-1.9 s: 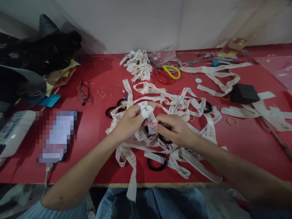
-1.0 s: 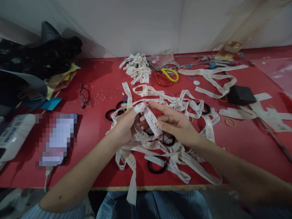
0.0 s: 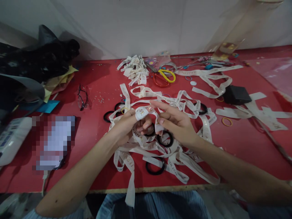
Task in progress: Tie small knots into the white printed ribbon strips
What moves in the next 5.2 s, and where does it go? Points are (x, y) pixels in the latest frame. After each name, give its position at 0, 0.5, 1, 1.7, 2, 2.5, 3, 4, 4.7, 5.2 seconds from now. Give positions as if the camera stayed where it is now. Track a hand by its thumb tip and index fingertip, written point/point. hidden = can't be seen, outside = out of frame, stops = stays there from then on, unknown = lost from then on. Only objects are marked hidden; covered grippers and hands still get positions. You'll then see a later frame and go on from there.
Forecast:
white printed ribbon strip: (145, 113) (143, 113) (138, 113) (141, 115) (141, 116) (141, 115) (146, 116) (144, 119) (137, 113) (139, 115)
left hand: (151, 108)/(146, 126) (150, 107)/(153, 120) (141, 102)/(151, 100) (149, 107)/(161, 106) (150, 106)/(162, 107) (144, 104)/(157, 105) (157, 111)/(161, 108) (152, 115)/(151, 122) (140, 99)/(152, 100) (145, 103)/(152, 101)
right hand: (158, 119)/(151, 102) (161, 113)/(159, 113) (153, 120)/(147, 118) (149, 125)/(142, 117) (149, 124)/(144, 115) (149, 127)/(145, 109) (148, 132)/(145, 107) (147, 135)/(140, 117) (160, 122)/(167, 124) (148, 127)/(144, 124)

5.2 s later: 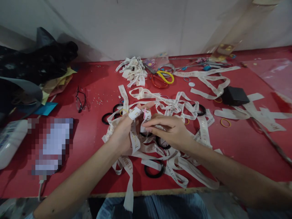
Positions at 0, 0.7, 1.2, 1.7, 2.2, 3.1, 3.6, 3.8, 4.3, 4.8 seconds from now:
white printed ribbon strip: (137, 117) (140, 118) (139, 117) (139, 118) (136, 116) (135, 115) (136, 116) (140, 116) (144, 114) (143, 117)
left hand: (143, 106)/(150, 103) (146, 107)/(154, 105) (145, 105)/(155, 105) (146, 106)/(153, 103) (142, 105)/(150, 99) (141, 105)/(144, 98) (141, 104)/(147, 100) (146, 106)/(154, 104) (146, 102)/(157, 99) (148, 104)/(156, 102)
right hand: (146, 129)/(142, 127) (150, 128)/(139, 125) (152, 125)/(140, 119) (153, 126)/(143, 113) (152, 128)/(141, 115) (154, 124)/(150, 102) (148, 127)/(140, 129) (147, 128)/(139, 125) (151, 116)/(144, 116) (151, 119)/(143, 115)

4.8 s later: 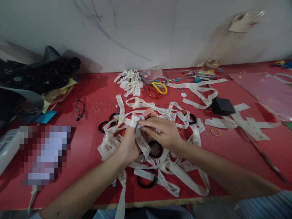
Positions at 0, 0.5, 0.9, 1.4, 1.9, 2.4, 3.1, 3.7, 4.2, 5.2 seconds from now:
white printed ribbon strip: (136, 127) (137, 126) (139, 126) (139, 125) (140, 126) (142, 127) stops
left hand: (141, 114)/(149, 111) (144, 117)/(150, 111) (146, 118)/(151, 116) (145, 118)/(150, 115) (145, 118)/(150, 116) (148, 117)/(155, 116) (150, 121)/(154, 116) (149, 120)/(155, 118) (149, 119)/(154, 120) (149, 118)/(156, 118)
right hand: (143, 128)/(136, 125) (143, 127)/(139, 125) (145, 128)/(142, 131) (145, 128)/(141, 132) (147, 126)/(142, 127) (149, 126)/(144, 128) (149, 128)/(146, 130) (148, 126)/(145, 127) stops

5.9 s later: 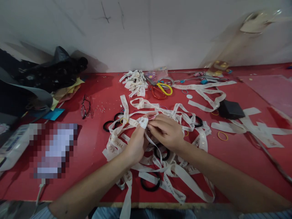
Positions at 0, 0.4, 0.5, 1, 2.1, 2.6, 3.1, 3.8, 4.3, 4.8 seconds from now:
left hand: (149, 118)/(154, 111) (155, 121)/(156, 110) (157, 122)/(158, 110) (150, 119)/(156, 111) (148, 116)/(156, 127) (148, 118)/(151, 130) (149, 118)/(149, 135) (153, 121)/(155, 111) (157, 125)/(160, 115) (151, 121)/(157, 112)
right hand: (149, 126)/(145, 126) (149, 124)/(154, 123) (150, 124)/(157, 123) (153, 121)/(162, 123) (152, 124)/(153, 122) (151, 126)/(150, 125) (153, 125)/(147, 126) (151, 125)/(154, 123) (154, 124)/(169, 128) (153, 123)/(170, 131)

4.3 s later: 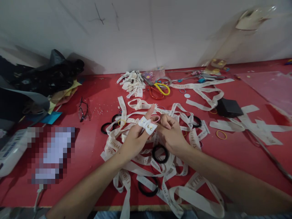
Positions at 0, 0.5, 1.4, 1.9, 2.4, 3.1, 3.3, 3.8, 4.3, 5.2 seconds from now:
white printed ribbon strip: (147, 125) (145, 123) (142, 122) (145, 124) (143, 121) (143, 122) (144, 121) (142, 120) (143, 121) (141, 119)
left hand: (154, 126)/(157, 116) (148, 123)/(154, 113) (144, 120)/(142, 129) (148, 125)/(149, 119) (145, 120)/(148, 125) (147, 120)/(152, 122) (145, 118)/(152, 121) (144, 122)/(151, 114) (144, 121)/(149, 115) (141, 118)/(142, 126)
right hand: (151, 125)/(167, 129) (150, 125)/(168, 132) (147, 126)/(157, 130) (149, 129)/(154, 127) (148, 127)/(158, 126) (148, 126)/(157, 124) (151, 125)/(161, 125) (148, 127)/(159, 130) (152, 126)/(164, 128) (149, 127)/(152, 121)

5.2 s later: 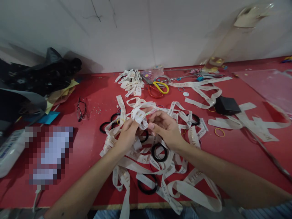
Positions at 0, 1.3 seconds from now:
white printed ribbon strip: (140, 118) (148, 109)
left hand: (140, 117)/(141, 124) (152, 125)/(155, 118)
right hand: (148, 125)/(151, 120) (160, 114)/(161, 100)

